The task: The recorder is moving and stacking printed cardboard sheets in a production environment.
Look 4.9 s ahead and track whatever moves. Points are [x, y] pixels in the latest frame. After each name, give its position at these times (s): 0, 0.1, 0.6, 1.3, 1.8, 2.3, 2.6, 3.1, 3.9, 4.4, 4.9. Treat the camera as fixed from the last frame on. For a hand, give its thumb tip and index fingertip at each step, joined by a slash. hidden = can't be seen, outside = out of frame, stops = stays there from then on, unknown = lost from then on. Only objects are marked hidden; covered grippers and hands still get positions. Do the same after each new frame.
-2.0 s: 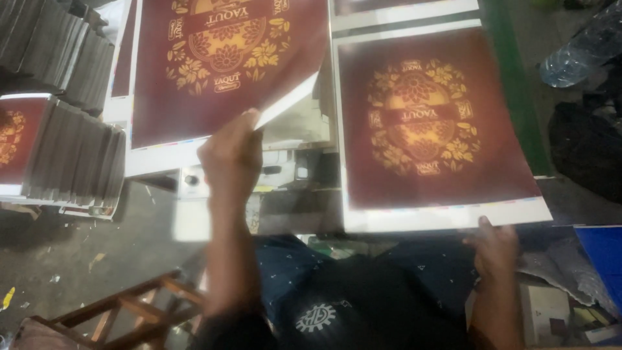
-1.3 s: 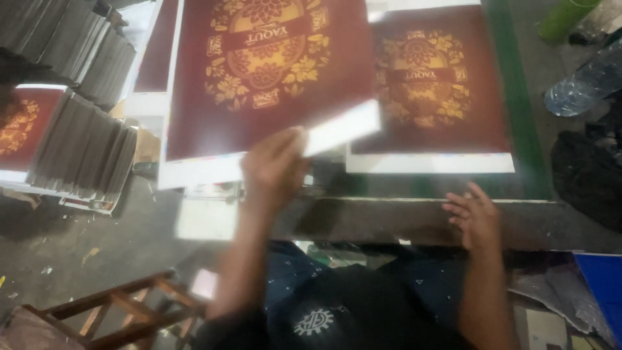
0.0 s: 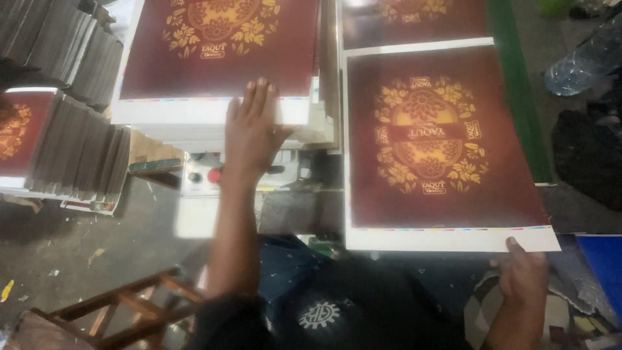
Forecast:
maroon and gold printed sheet: [430, 139] [429, 140] [423, 118] [411, 18] [411, 18] [411, 18] [411, 18] [411, 18] hidden hidden hidden
maroon and gold printed sheet: [222, 34] [222, 34] [220, 35] [282, 48] [361, 81] [442, 111] [439, 132] [424, 121] [474, 59] stops
maroon and gold printed sheet: hidden hidden hidden [149, 45] [149, 45] [149, 45] [222, 40] [227, 47] [297, 62] [358, 82] [436, 110]
left hand: [298, 129]/[269, 86] [290, 131]/[268, 94] [273, 111]/[272, 100] [368, 160]/[357, 155] [349, 180]/[337, 156] [288, 144]/[271, 105] [258, 103]/[258, 107] [274, 124]/[271, 126] [387, 192]/[382, 177] [349, 176]/[338, 150] [294, 119]/[265, 79]
right hand: [511, 238]/[510, 235] [509, 239]/[509, 236] [499, 206]/[502, 204] [424, 187]/[417, 169] [476, 193]/[475, 181] [532, 237]/[536, 224] [529, 238]/[535, 227] [504, 213]/[507, 206] [421, 205]/[420, 174] [473, 194]/[470, 185] [530, 233]/[538, 216]

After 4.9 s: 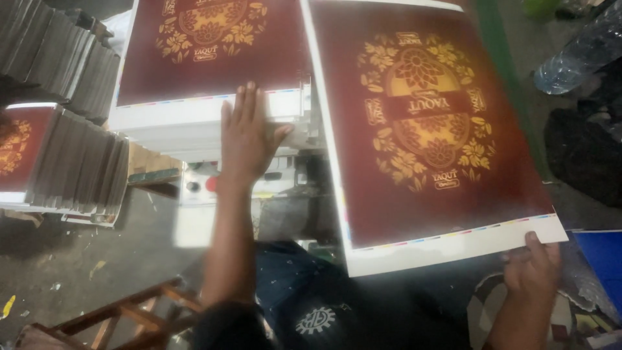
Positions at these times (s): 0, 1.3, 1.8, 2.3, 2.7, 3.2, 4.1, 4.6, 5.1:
maroon and gold printed sheet: [428, 115] [417, 97] outside outside outside outside outside hidden hidden
maroon and gold printed sheet: [212, 34] [216, 37] [245, 74] [318, 75] [417, 94] [434, 114] [459, 4] stops
maroon and gold printed sheet: hidden [215, 8] [215, 8] [215, 8] [215, 8] [215, 8] [212, 15] [291, 46] [375, 84]
left hand: [290, 128]/[260, 89] [244, 100]/[243, 119] [329, 187]/[322, 187] [367, 192]/[360, 168] [279, 111]/[263, 85] [289, 141]/[267, 100] [221, 86]/[225, 90] [389, 173]/[385, 161] [294, 142]/[287, 122]
right hand: [528, 233]/[535, 216] [496, 165]/[496, 161] [440, 167]/[441, 155] [430, 186]/[422, 190] [519, 209]/[529, 189] [524, 223]/[528, 212] [482, 179]/[490, 169] [407, 180]/[389, 172] [494, 194]/[496, 184]

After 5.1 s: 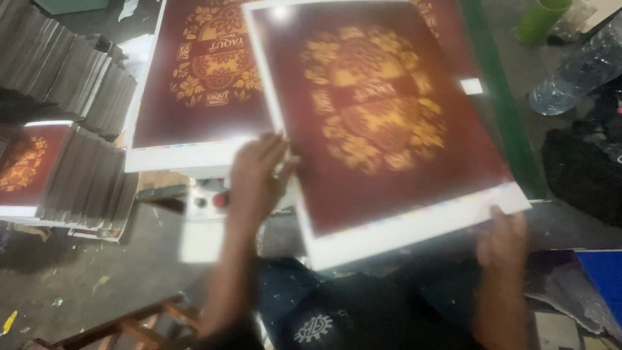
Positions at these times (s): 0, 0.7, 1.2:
maroon and gold printed sheet: [376, 105] [430, 153] [416, 117]
maroon and gold printed sheet: [212, 56] [237, 63] [232, 60]
left hand: [299, 161]/[293, 142] [272, 158]/[269, 142] [245, 125]/[246, 119]
right hand: [493, 211]/[495, 200] [521, 246]/[526, 233] [497, 190]/[499, 183]

